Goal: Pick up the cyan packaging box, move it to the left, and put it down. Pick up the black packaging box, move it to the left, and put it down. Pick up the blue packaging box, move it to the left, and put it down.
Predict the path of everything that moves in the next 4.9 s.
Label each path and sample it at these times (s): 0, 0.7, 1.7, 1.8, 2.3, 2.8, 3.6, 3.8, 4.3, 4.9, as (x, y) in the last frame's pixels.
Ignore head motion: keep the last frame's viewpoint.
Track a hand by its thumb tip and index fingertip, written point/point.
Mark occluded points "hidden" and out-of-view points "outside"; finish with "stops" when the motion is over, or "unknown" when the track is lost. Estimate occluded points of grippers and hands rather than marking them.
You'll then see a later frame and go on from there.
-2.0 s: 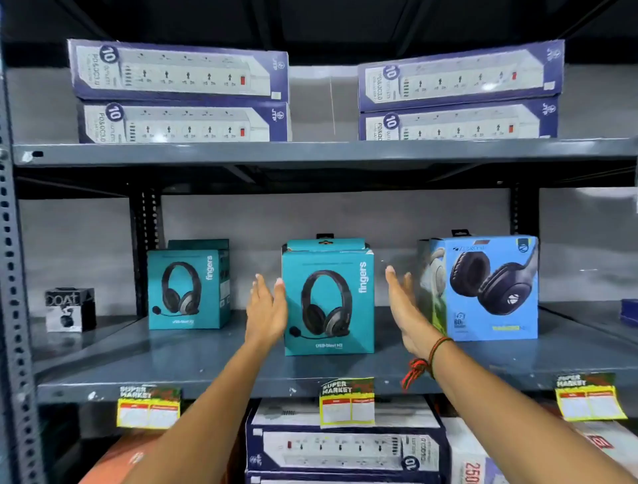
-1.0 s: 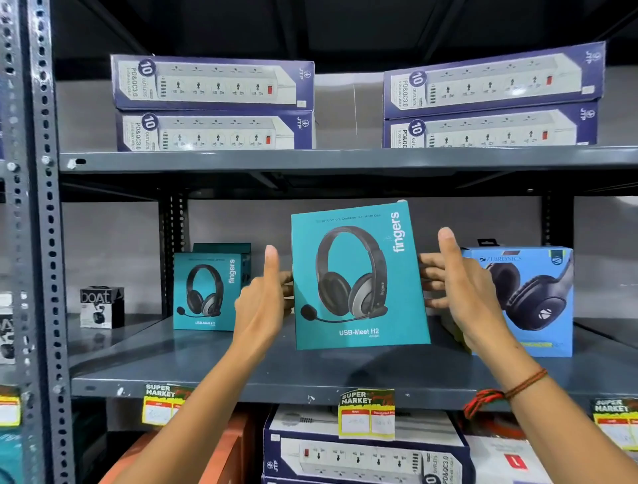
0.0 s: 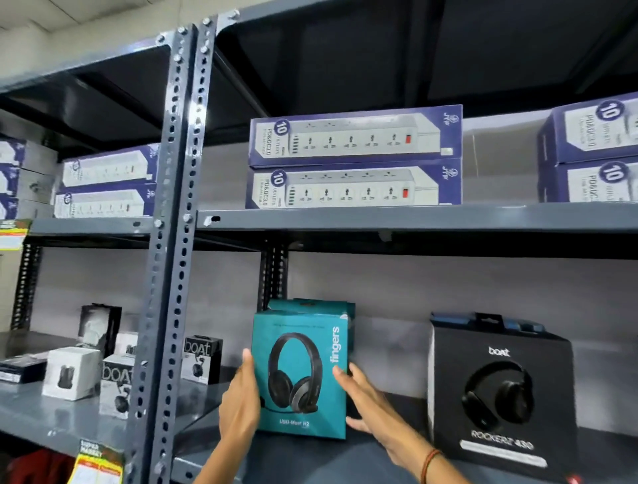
black boAt Rockerz headphone box: (501, 396) (501, 396) (504, 397) (513, 387) (501, 361) (338, 396) (318, 392) stops
left hand: (244, 349)/(250, 362) (327, 297)/(303, 285) (436, 351)/(424, 374) (443, 331)/(429, 360) (420, 325)/(410, 337) (284, 390)/(277, 368) (463, 306)/(416, 267) outside/(582, 277) outside outside
right hand: (333, 366)/(344, 354) (410, 334)/(424, 312) (596, 385)/(569, 407) (626, 369)/(601, 419) outside/(608, 390) (416, 403)/(408, 390) (538, 338)/(534, 309) outside outside outside

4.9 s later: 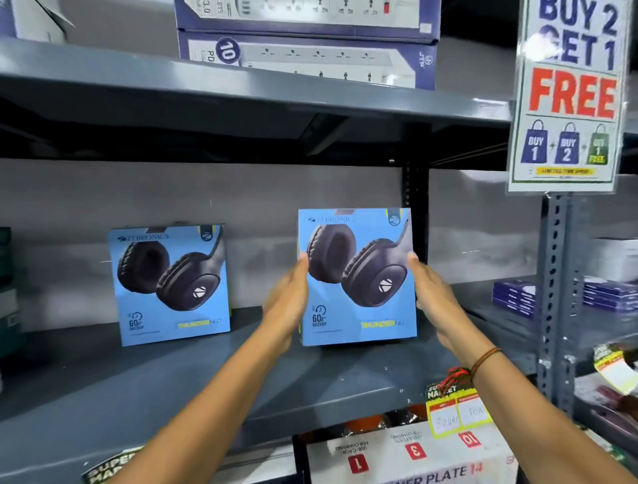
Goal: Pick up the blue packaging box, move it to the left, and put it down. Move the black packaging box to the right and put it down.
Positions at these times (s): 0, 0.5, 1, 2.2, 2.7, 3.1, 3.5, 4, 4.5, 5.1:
black boAt Rockerz headphone box: outside outside outside outside outside outside (184, 229) (369, 282) (367, 284) (322, 284)
blue Zebronics headphone box: (357, 275) (301, 256) (171, 286) (167, 299) stops
left hand: (300, 242)/(310, 263) (208, 221)/(255, 265) (62, 260)/(127, 279) outside outside outside outside/(55, 257) (304, 263)/(307, 282) (319, 267)/(313, 278) outside
right hand: (410, 248)/(397, 258) (378, 215)/(361, 241) (220, 268)/(229, 291) outside outside outside/(24, 289) (266, 209)/(272, 209) (429, 255)/(421, 251) (418, 266)/(416, 262) (143, 247)/(196, 197)

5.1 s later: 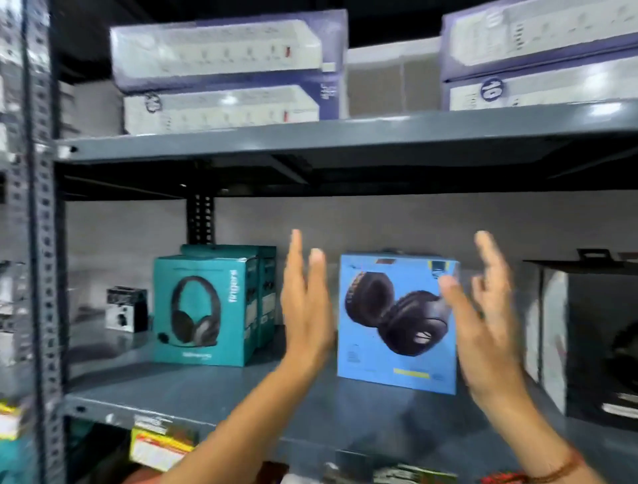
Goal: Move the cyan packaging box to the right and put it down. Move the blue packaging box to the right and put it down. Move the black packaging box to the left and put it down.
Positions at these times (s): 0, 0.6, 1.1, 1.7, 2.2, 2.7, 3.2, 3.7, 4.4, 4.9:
cyan Fingers headset box: (202, 310) (237, 318) (248, 316) (251, 316) (225, 314) stops
black boAt Rockerz headphone box: (593, 344) (593, 344) (593, 344) (593, 344) (593, 344) (593, 344) (593, 344) (593, 344) (593, 344) outside
blue Zebronics headphone box: (398, 322) (398, 322) (398, 322) (398, 322) (398, 322) (389, 321) (389, 321) (380, 324) (369, 323) (369, 323)
left hand: (313, 252)/(296, 227) (174, 327)/(179, 306) (193, 327)/(201, 309) (203, 325)/(207, 302) (332, 294)/(302, 237) (371, 351)/(357, 309) (370, 348)/(359, 319) (360, 346)/(348, 313) (592, 312)/(507, 255) (626, 378)/(566, 327)
right hand: (444, 281)/(474, 234) (213, 318)/(244, 285) (215, 332)/(245, 298) (226, 332)/(261, 292) (373, 247)/(427, 206) (407, 336)/(415, 301) (402, 335)/(409, 305) (396, 341)/(404, 307) outside outside

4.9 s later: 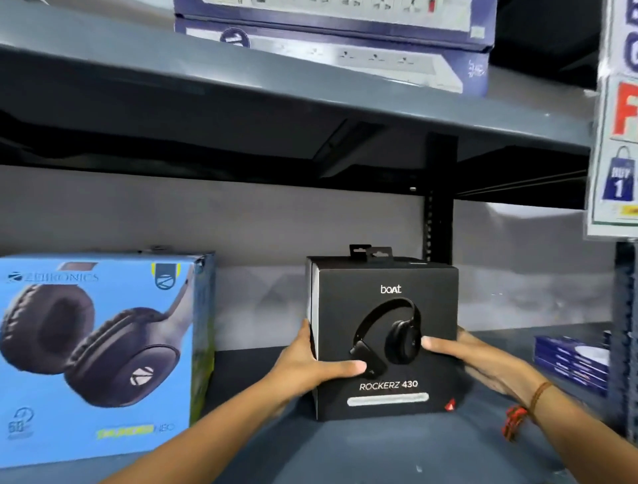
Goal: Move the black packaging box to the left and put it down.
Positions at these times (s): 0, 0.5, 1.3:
black boAt Rockerz headphone box: (387, 340) (381, 340) (371, 346)
left hand: (368, 373)/(338, 324) (357, 371)/(334, 348) (326, 421)/(270, 340)
right hand: (423, 352)/(411, 320) (411, 346)/(406, 320) (415, 335)/(431, 294)

